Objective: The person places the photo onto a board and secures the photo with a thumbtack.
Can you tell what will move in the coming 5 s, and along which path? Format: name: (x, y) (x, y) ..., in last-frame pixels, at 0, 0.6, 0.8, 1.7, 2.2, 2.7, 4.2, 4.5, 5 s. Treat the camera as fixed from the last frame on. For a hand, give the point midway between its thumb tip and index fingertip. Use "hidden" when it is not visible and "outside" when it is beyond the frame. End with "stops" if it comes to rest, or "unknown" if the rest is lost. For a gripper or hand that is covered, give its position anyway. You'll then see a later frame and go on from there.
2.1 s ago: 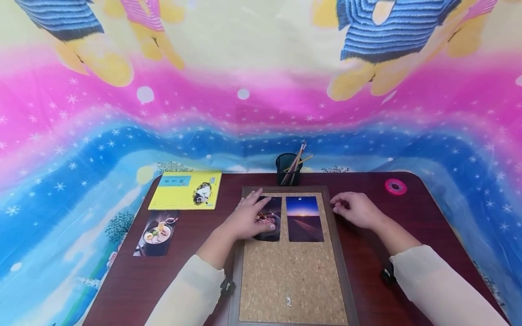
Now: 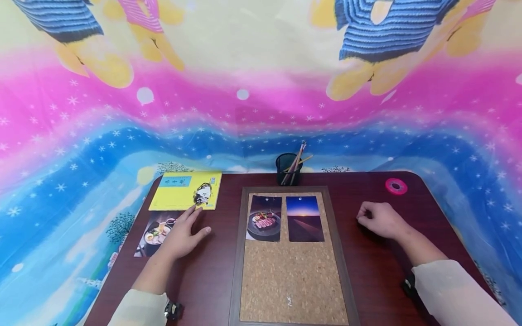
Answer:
ramen bowl photo: (153, 234) (153, 234) (153, 234) (159, 234) (162, 234) (163, 236) (193, 229) (207, 231) (229, 236)
left hand: (207, 219) (186, 218) (178, 219) (164, 235) (169, 235) (170, 230) (203, 223) (217, 224) (239, 231)
right hand: (364, 219) (362, 219) (362, 220) (369, 219) (369, 218) (365, 221) (347, 232) (343, 235) (337, 236)

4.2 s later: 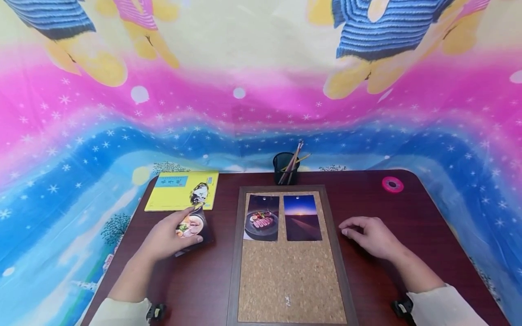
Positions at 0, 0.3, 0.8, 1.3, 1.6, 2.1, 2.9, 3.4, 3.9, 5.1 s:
ramen bowl photo: (189, 230) (204, 231) (227, 236) (246, 245) (253, 250) (265, 260) (269, 267) (272, 278) stops
small thumbtack: hidden hidden hidden hidden hidden (305, 239) (290, 243) (284, 244) (275, 245) (265, 249)
left hand: (200, 223) (214, 225) (237, 231) (255, 241) (262, 247) (274, 257) (278, 263) (277, 268) (270, 273) (269, 273)
right hand: (345, 231) (340, 233) (334, 235) (328, 236) (322, 237) (309, 240) (293, 244) (286, 245) (279, 245) (269, 250)

